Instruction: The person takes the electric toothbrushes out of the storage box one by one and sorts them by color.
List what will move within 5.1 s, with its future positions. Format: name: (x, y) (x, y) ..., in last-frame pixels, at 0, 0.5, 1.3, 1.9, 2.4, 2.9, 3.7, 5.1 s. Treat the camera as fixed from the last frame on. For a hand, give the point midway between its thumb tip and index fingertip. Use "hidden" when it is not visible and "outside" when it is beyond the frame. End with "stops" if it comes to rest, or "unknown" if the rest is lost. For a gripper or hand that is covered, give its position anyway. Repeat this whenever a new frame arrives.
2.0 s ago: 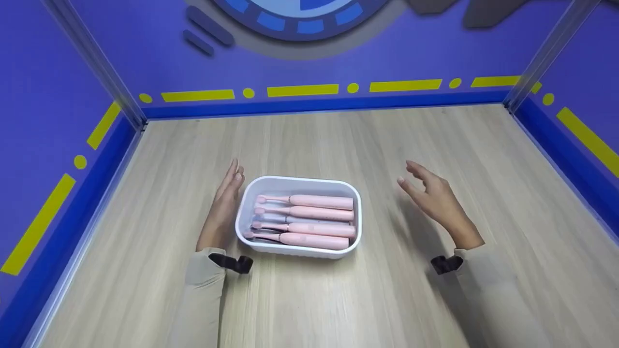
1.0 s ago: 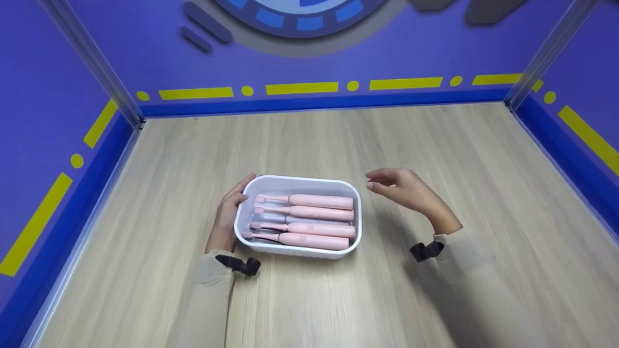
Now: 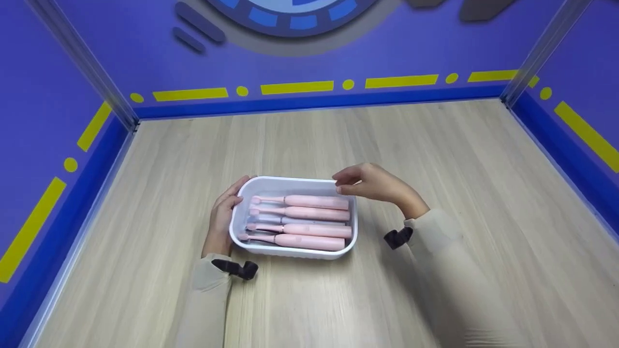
right hand: (340, 189) (332, 193) (324, 199) (323, 204) (326, 209) (328, 210) (332, 208) (326, 205)

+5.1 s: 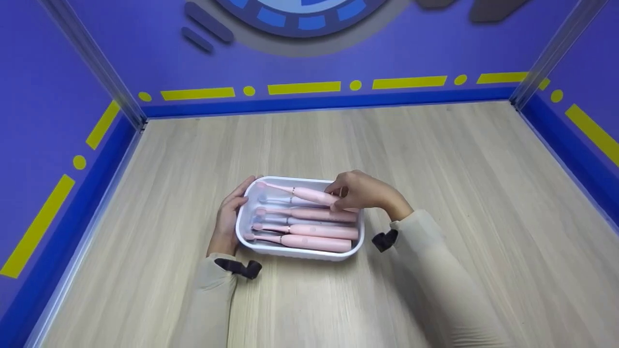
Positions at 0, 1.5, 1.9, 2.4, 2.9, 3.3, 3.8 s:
pink electric toothbrush: (311, 195) (322, 173) (334, 159) (347, 148) (365, 144) (375, 139) (373, 139)
right hand: (333, 206) (339, 191) (347, 181) (357, 170) (369, 166) (375, 162) (374, 159)

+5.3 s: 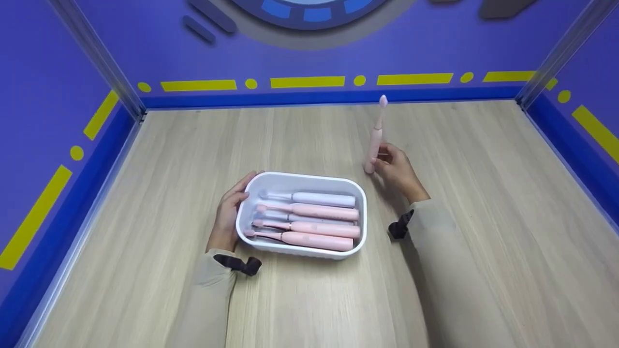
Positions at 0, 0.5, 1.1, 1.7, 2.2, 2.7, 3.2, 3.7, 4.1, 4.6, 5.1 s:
right hand: (376, 159) (377, 161) (378, 161) (378, 160) (379, 158) (384, 155) (388, 154) (383, 155) (374, 159) (359, 167) (345, 177)

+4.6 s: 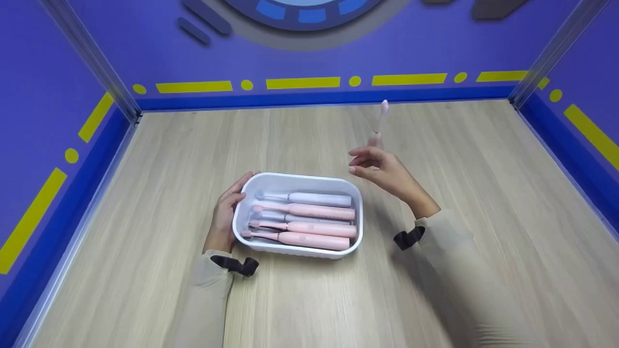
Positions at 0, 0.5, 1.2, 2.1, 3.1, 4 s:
right hand: (354, 167) (341, 176) (328, 190) (318, 202) (312, 215) (315, 215)

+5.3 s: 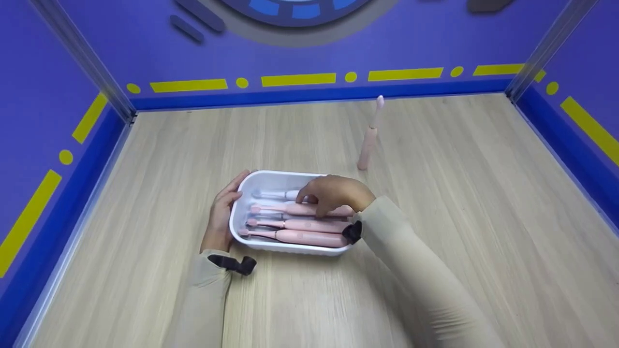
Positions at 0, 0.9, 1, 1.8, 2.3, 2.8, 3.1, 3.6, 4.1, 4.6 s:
pink electric toothbrush: (304, 209) (303, 212) (304, 211) (304, 202) (304, 194) (307, 185) (309, 178) (317, 164) (329, 152) (344, 145)
right hand: (315, 212) (314, 214) (314, 214) (314, 204) (314, 198) (316, 190) (318, 184) (325, 171) (337, 161) (352, 156)

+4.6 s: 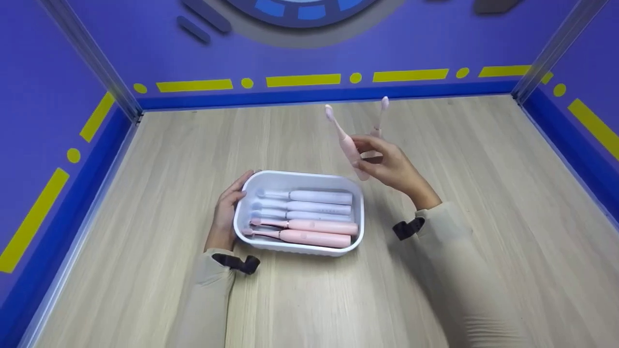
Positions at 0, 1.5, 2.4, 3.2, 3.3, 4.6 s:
pink electric toothbrush: (348, 146) (380, 144) (390, 141) stops
right hand: (356, 157) (384, 153) (393, 150) stops

